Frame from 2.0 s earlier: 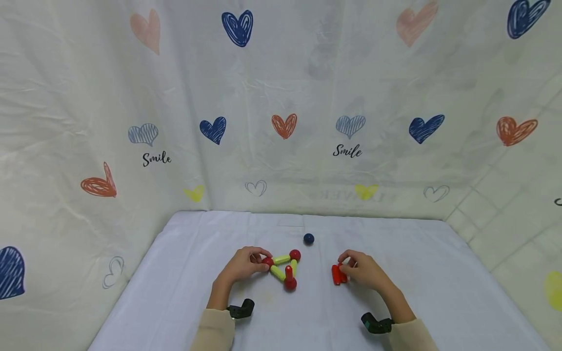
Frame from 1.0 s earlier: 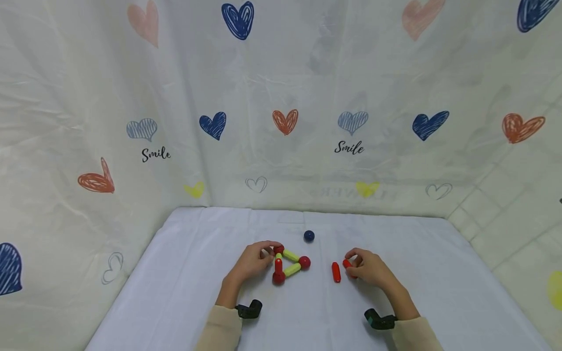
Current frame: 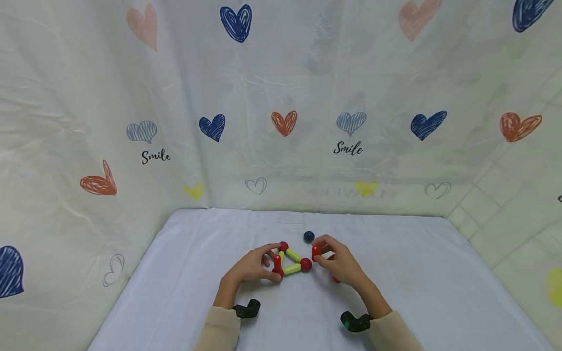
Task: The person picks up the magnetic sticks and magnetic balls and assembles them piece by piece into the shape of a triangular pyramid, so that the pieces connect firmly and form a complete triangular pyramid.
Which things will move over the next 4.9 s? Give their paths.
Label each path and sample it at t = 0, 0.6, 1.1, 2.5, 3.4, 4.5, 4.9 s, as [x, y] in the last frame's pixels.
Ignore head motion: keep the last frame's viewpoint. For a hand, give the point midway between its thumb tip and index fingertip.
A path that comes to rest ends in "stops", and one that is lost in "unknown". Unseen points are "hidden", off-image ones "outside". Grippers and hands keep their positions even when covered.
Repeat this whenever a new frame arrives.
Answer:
triangular frame of yellow sticks and red balls: [290, 261] [290, 262] [289, 261] [285, 264] [290, 269] [293, 273] [293, 273]
red magnetic stick: [315, 253] [303, 257] [303, 258] [297, 265] [295, 275] [292, 280] [292, 279]
red magnetic stick: [336, 280] hidden hidden [337, 275] [319, 257] [309, 256] [308, 258]
right hand: [321, 252] [309, 255] [308, 258] [340, 266] [325, 260] [314, 256] [313, 258]

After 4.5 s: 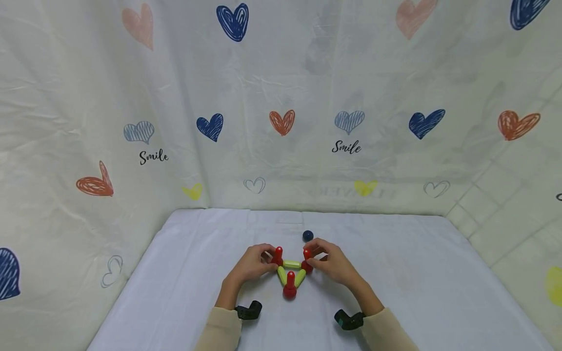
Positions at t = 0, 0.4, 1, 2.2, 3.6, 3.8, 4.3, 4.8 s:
red magnetic stick: [291, 280] [291, 279] [290, 279] [290, 279] [284, 263] stops
right hand: [313, 256] [311, 258] [310, 259] [307, 265] [315, 270] stops

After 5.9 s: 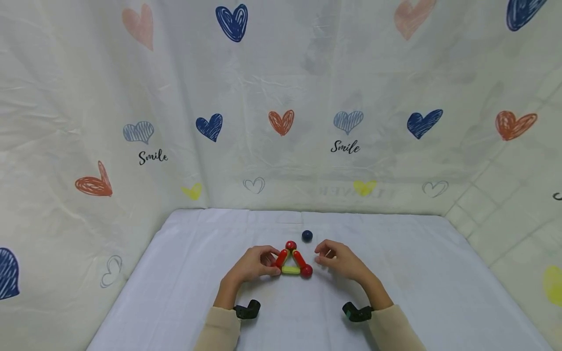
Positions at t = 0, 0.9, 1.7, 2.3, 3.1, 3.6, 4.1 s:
dark blue magnetic ball: [306, 236] [306, 236] [312, 237] [314, 234] [293, 247] stops
right hand: [323, 258] [315, 236] [317, 238] [319, 236] [297, 249] stops

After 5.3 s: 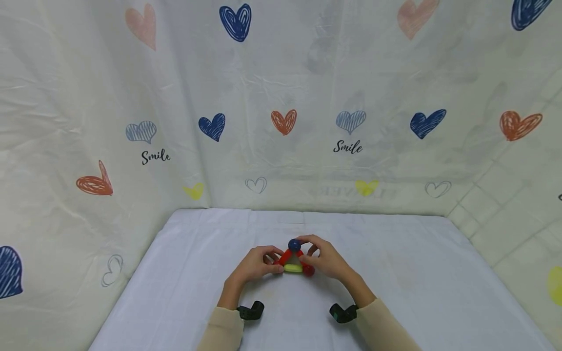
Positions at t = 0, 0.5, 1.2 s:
right hand: [305, 250] [314, 264] [317, 265]

